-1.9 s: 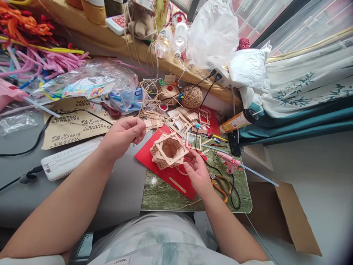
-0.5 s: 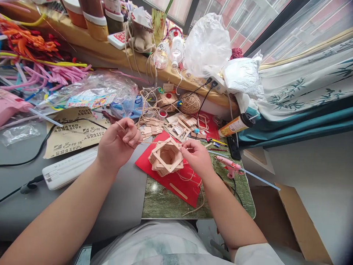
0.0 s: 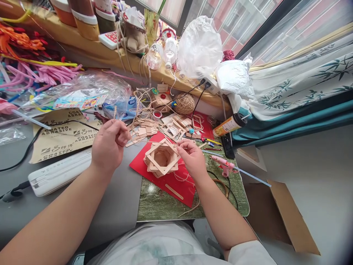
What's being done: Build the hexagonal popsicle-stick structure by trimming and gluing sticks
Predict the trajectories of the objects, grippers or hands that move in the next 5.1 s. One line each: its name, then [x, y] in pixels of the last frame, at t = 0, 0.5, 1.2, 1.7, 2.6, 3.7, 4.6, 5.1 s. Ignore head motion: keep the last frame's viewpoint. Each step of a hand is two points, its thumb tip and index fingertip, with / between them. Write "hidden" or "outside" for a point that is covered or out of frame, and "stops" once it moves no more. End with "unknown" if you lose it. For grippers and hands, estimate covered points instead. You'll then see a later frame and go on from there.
star-shaped popsicle-stick structure: [162, 158] [161, 162] [160, 160] [159, 161] [157, 167] [160, 163] stops
length of jute twine: [179, 151] [177, 151] [176, 149] [174, 148] [174, 162] [183, 162] [184, 162] [182, 171]
left hand: [118, 121]/[123, 131] [102, 115]/[120, 122] [106, 118]/[121, 127] [100, 115]/[115, 125] [157, 156]/[154, 151] [153, 154]/[159, 146] [153, 153]/[156, 149] [153, 154]/[156, 149]
right hand: [177, 147]/[179, 151] [179, 150]/[180, 155] [176, 148]/[177, 152] [175, 149]/[176, 152] [172, 163]/[172, 161] [170, 137]/[174, 137] [182, 144]/[182, 151] [173, 144]/[175, 148]

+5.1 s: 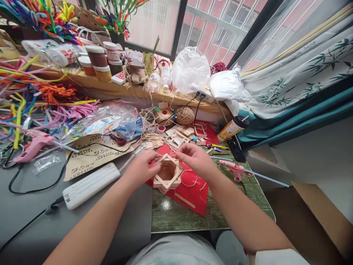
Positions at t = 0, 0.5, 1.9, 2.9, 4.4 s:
length of jute twine: [188, 177] [195, 160] [201, 176] [192, 178] [220, 144]
right hand: [175, 152]/[179, 156] [198, 108]/[201, 107] [175, 181]/[181, 166] [184, 185]/[186, 172] [262, 137]/[257, 130]

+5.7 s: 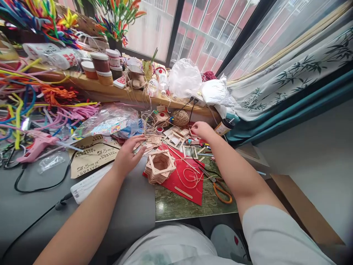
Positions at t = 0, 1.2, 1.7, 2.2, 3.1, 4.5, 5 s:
length of jute twine: [189, 166] [188, 172] [185, 178] [195, 168] [192, 127] [177, 106] [185, 135]
left hand: [146, 147]/[146, 140] [161, 177]/[160, 174] [152, 173]/[151, 165] [159, 176]/[158, 169] [157, 123]/[155, 128] unknown
right hand: [192, 132]/[192, 130] [222, 112]/[221, 117] [177, 167]/[172, 162] [188, 145]/[187, 147] [201, 131]/[201, 133] [245, 118]/[241, 122] [206, 137]/[203, 141]

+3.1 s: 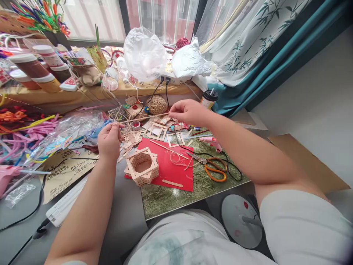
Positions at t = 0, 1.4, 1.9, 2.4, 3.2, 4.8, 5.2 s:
length of jute twine: [157, 115] [135, 95] [153, 126] [149, 142] [146, 123] [158, 130] [153, 132]
right hand: [169, 117]/[171, 119] [211, 86]/[211, 92] [175, 122]/[177, 127] [160, 140]/[161, 142] [171, 119]/[175, 120] [188, 136]/[185, 136] [220, 174]/[214, 165]

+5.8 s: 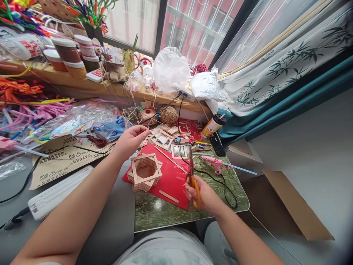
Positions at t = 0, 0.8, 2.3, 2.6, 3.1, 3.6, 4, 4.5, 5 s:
star-shaped popsicle-stick structure: [145, 172] [145, 172] [145, 172] [145, 172] [146, 173] [138, 171] [141, 173] [143, 172] [132, 168]
length of jute twine: [158, 140] [164, 148] [151, 139] [212, 114] [165, 146] [151, 160] [151, 162] [155, 165] [161, 158]
orange-handled scissors: [192, 180] [175, 166] [201, 173] stops
left hand: [151, 132]/[150, 134] [160, 147]/[159, 150] [153, 135]/[154, 135] [158, 169]/[157, 147] [151, 186]/[154, 153] [143, 183]/[141, 150] [141, 170]/[148, 163] [148, 187]/[156, 163] [146, 183]/[155, 160]
right hand: [188, 189]/[189, 183] [174, 160]/[171, 171] [153, 143]/[146, 144] [209, 121]/[198, 116] [167, 143]/[168, 149] [155, 162]/[160, 169] [153, 164]/[161, 171] [155, 170]/[158, 177] [152, 177]/[151, 178]

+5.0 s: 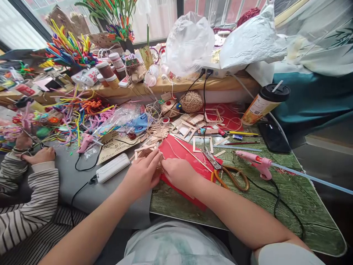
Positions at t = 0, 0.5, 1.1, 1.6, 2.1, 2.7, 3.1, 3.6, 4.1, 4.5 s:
star-shaped popsicle-stick structure: [148, 158] [147, 157] [148, 159] [148, 161] [149, 168] [154, 164] [150, 162] [153, 165] [155, 159] [158, 156]
length of jute twine: [175, 151] [168, 147] [165, 151] [164, 152] [165, 155] [169, 153] [165, 153] [162, 166] [164, 159] [168, 152]
left hand: [158, 173]/[164, 153] [148, 158]/[145, 142] [143, 158]/[139, 144] [142, 162]/[140, 147] [143, 174]/[145, 157] [150, 171]/[151, 154] [147, 165]/[146, 148] [156, 177]/[161, 162] [156, 173]/[156, 167] [159, 171]/[161, 165]
right hand: [164, 169]/[165, 169] [165, 162]/[160, 157] [161, 163]/[161, 166] [160, 168]/[164, 170] [165, 172]/[175, 174] [169, 159]/[176, 164] [165, 160]/[167, 162] [162, 170]/[162, 169] [164, 159]/[164, 161] [169, 153]/[167, 154]

